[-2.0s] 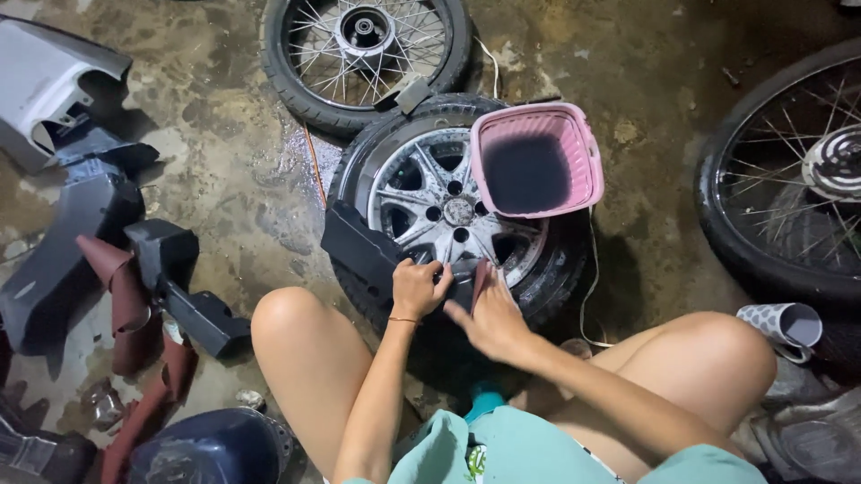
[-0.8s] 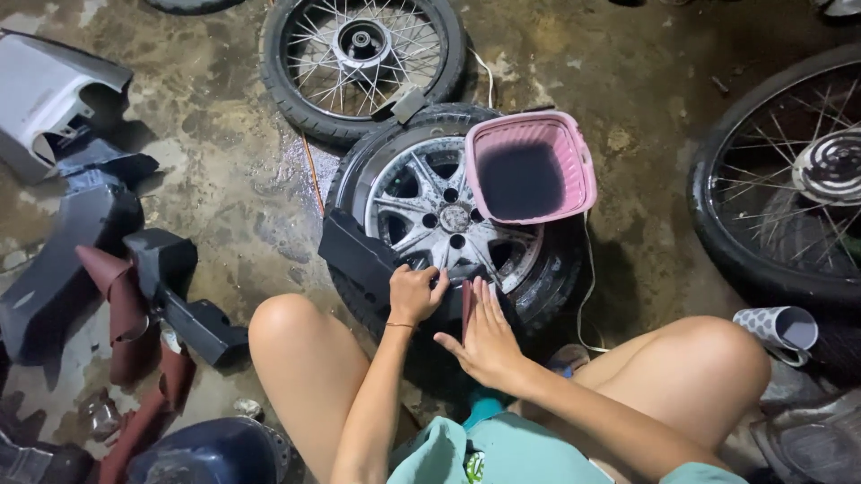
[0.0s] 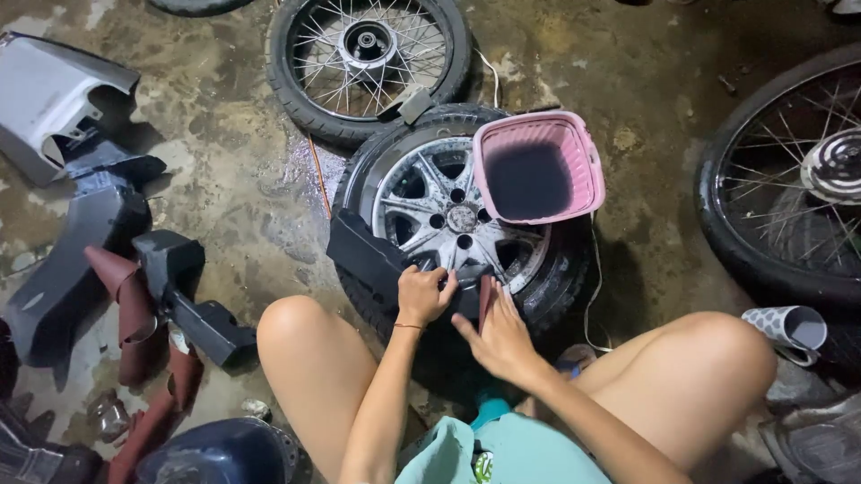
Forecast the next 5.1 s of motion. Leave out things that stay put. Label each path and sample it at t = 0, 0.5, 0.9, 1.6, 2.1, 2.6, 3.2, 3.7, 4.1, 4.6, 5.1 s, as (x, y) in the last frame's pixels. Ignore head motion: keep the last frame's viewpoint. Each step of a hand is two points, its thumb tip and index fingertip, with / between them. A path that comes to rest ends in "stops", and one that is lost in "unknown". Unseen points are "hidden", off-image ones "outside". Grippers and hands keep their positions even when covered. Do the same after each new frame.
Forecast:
folded reddish-brown sandpaper: (486, 296) (491, 288) (494, 287) (503, 279) (490, 302) (491, 311) (495, 303) (491, 310) (509, 285) (512, 289) (506, 281)
right hand: (445, 315)/(485, 284) (446, 302)/(484, 269) (461, 298)/(502, 281) (481, 277)/(501, 272) (458, 314)/(492, 292) (459, 320)/(491, 299) (471, 308)/(493, 293) (461, 324)/(491, 300) (491, 281)/(507, 287) (496, 284)/(510, 285) (488, 274)/(500, 274)

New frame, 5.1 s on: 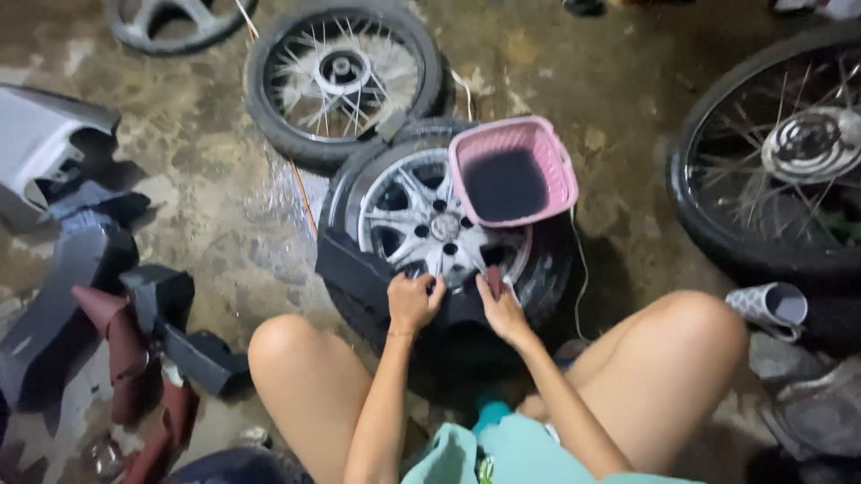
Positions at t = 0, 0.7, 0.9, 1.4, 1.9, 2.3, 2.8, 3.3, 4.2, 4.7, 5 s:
folded reddish-brown sandpaper: (494, 280) (481, 282) (476, 291) (482, 286) (482, 280) (493, 286) (482, 300) (472, 311) (478, 290) (490, 283) (472, 300)
right hand: (476, 274)/(488, 274) (445, 287)/(479, 267) (437, 308)/(477, 278) (451, 294)/(480, 270) (452, 283)/(480, 265) (469, 286)/(494, 279) (453, 311)/(484, 292) (442, 330)/(474, 298) (448, 298)/(478, 276) (467, 281)/(489, 275) (441, 318)/(473, 289)

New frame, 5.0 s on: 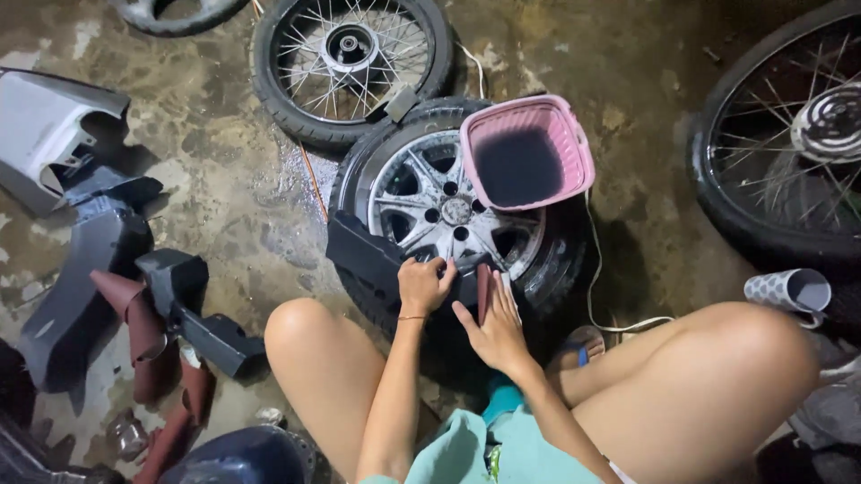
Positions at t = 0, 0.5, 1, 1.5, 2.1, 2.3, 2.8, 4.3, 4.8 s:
folded reddish-brown sandpaper: (484, 288) (495, 262) (493, 263) (473, 283) (489, 267) (483, 272) (483, 273) (496, 259) (488, 265)
right hand: (453, 305)/(486, 276) (469, 261)/(494, 254) (458, 260)/(495, 256) (429, 297)/(477, 279) (448, 270)/(496, 269) (436, 288)/(490, 274) (432, 291)/(487, 276) (460, 255)/(498, 256) (449, 266)/(491, 261)

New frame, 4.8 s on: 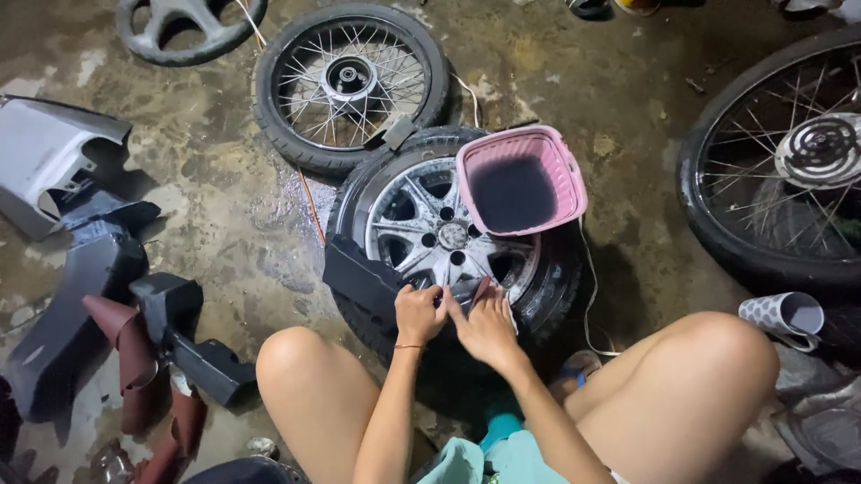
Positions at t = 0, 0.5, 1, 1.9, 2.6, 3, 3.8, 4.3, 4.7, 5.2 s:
folded reddish-brown sandpaper: (482, 292) (479, 296) (483, 292) (494, 282) (487, 288) (491, 281) (490, 282) (494, 276) (482, 293) (480, 297)
right hand: (443, 294)/(485, 288) (440, 299)/(483, 294) (446, 300)/(485, 290) (459, 270)/(496, 281) (450, 292)/(489, 293) (456, 275)/(490, 279) (456, 281)/(492, 280) (467, 270)/(498, 275) (447, 304)/(485, 292) (441, 313)/(484, 297)

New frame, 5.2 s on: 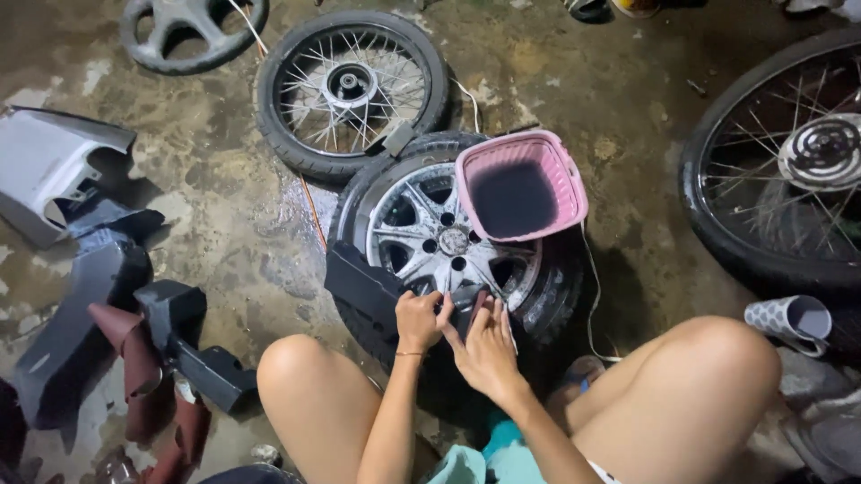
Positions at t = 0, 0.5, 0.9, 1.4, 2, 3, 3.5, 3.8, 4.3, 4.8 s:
folded reddish-brown sandpaper: (480, 304) (478, 305) (488, 290) (492, 289) (495, 285) (480, 308) (492, 292) (490, 294) (481, 299) (488, 277)
right hand: (442, 321)/(485, 304) (427, 324)/(483, 307) (443, 284)/(491, 286) (459, 291)/(497, 291) (460, 280)/(499, 288) (439, 322)/(484, 309) (470, 305)/(473, 286) (459, 296)/(490, 292) (441, 315)/(485, 296) (455, 277)/(483, 267)

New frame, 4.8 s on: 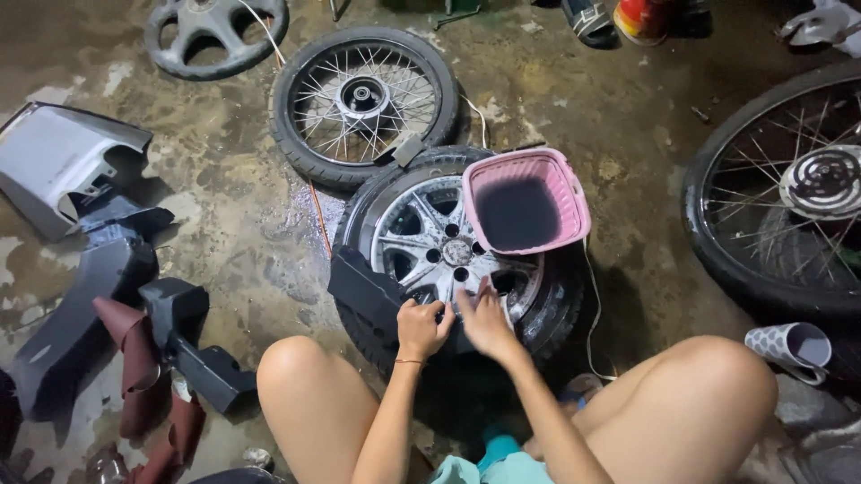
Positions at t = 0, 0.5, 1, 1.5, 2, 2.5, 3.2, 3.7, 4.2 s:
folded reddish-brown sandpaper: (487, 286) (471, 282) (498, 246) (506, 207) (505, 272) (499, 306) (485, 330) (491, 329) (498, 333)
right hand: (455, 284)/(482, 277) (444, 281)/(467, 280) (504, 260)/(500, 247) (507, 213)/(506, 216) (501, 296)/(507, 280) (480, 318)/(484, 296) (457, 347)/(487, 322) (469, 346)/(494, 314) (479, 348)/(502, 320)

